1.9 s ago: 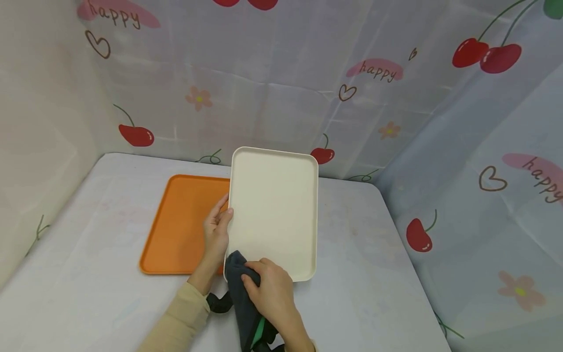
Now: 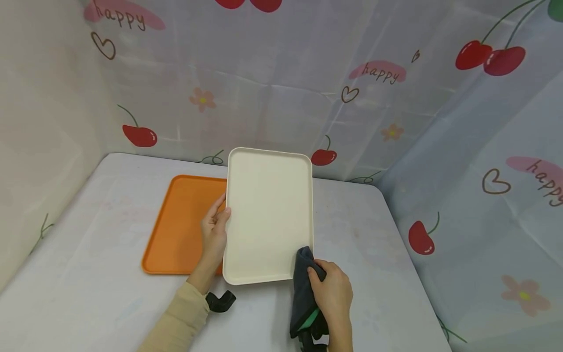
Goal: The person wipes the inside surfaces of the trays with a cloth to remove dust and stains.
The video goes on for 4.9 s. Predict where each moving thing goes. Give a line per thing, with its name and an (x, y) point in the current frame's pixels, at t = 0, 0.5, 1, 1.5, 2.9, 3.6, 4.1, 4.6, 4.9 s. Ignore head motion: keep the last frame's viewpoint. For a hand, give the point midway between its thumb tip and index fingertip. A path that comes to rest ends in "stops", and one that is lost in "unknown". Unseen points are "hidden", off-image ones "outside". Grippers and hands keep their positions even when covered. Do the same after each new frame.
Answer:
cream tray: (269, 215) (276, 221) (285, 221) stops
dark grey and green cloth: (304, 290) (315, 282) (315, 277) (312, 276) (306, 279) (308, 280) (307, 281) stops
left hand: (230, 200) (243, 202) (258, 201) (258, 201) (257, 208) (169, 192) (158, 206) (164, 211) (164, 210)
right hand: (314, 265) (326, 256) (327, 252) (324, 251) (318, 253) (320, 254) (318, 255) (315, 255) unknown

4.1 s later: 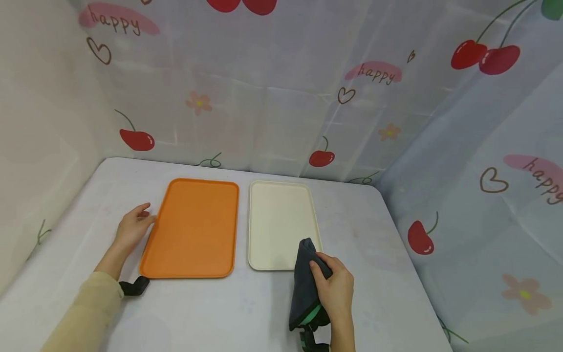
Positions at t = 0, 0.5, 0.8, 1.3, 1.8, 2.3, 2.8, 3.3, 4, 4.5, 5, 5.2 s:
orange tray: (192, 228) (192, 227) (192, 226) (194, 226) (194, 227) (193, 220) (201, 211) (219, 206) (244, 212) (247, 215) (252, 219) (254, 219)
dark grey and green cloth: (306, 284) (303, 284) (303, 284) (302, 284) (301, 285) (300, 284) (300, 283) (304, 266) (296, 203) (293, 196) (285, 197) (275, 197)
left hand: (155, 209) (162, 215) (162, 214) (163, 209) (164, 208) (157, 204) (162, 196) (177, 190) (204, 192) (209, 195) (214, 197) (216, 198)

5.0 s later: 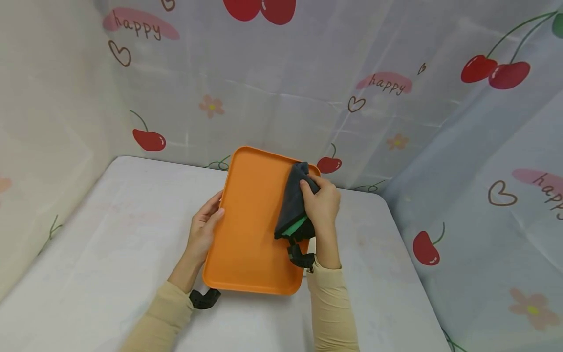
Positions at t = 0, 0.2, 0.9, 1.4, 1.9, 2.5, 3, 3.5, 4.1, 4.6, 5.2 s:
orange tray: (263, 221) (265, 222) (268, 226) (267, 225) (265, 223) (259, 218) (254, 215) (253, 215) (256, 215) (259, 218) (264, 220)
dark grey and green cloth: (295, 201) (286, 201) (255, 200) (246, 204) (244, 213) (266, 216) (286, 218) (289, 222) (286, 230) (273, 232) (250, 231)
right hand: (307, 177) (297, 175) (264, 171) (253, 176) (253, 185) (278, 190) (299, 194) (303, 199) (301, 206) (286, 206) (260, 203)

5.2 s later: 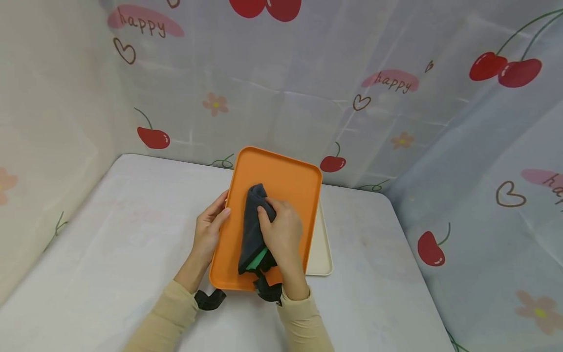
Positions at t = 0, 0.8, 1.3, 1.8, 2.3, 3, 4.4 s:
orange tray: (267, 219) (268, 220) (266, 218) (261, 214) (258, 212) (254, 210) (259, 212)
dark grey and green cloth: (254, 230) (240, 234) (240, 241) (256, 242) (276, 242) (287, 245) (262, 256)
left hand: (231, 198) (233, 200) (228, 198) (222, 195) (217, 193) (214, 191) (219, 193)
right hand: (264, 202) (247, 206) (248, 212) (265, 214) (287, 216) (300, 220) (272, 228)

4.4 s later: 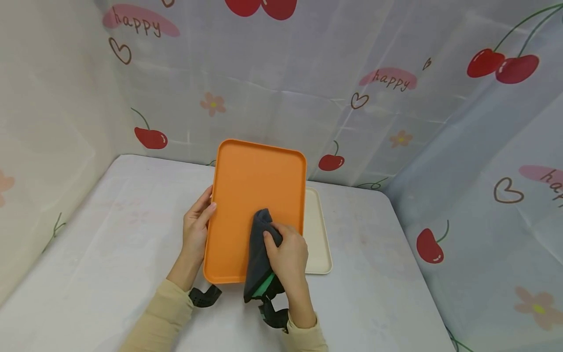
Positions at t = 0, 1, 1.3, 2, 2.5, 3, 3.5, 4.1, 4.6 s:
dark grey and green cloth: (260, 255) (225, 269) (226, 272) (246, 270) (267, 266) (283, 267) (285, 268) (281, 271) (266, 275)
right hand: (270, 227) (230, 240) (230, 242) (252, 240) (276, 238) (294, 240) (298, 242) (293, 244) (275, 247)

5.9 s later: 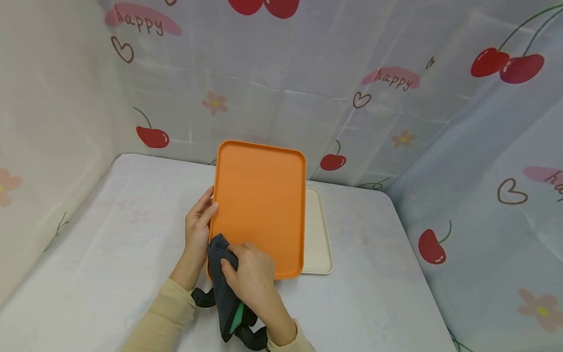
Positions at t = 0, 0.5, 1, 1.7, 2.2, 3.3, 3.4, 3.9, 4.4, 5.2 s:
orange tray: (258, 209) (257, 209) (258, 209) (254, 208) (251, 207) (251, 208) (251, 208) (225, 207) (205, 215) (208, 220)
dark grey and green cloth: (223, 285) (222, 295) (227, 296) (252, 292) (275, 285) (292, 283) (293, 283) (329, 265) (367, 252) (362, 263)
left hand: (217, 194) (216, 193) (215, 193) (212, 191) (209, 190) (209, 191) (209, 191) (182, 189) (167, 195) (177, 200)
right hand: (227, 255) (224, 266) (229, 267) (257, 261) (281, 257) (300, 255) (301, 254) (340, 239) (378, 232) (368, 243)

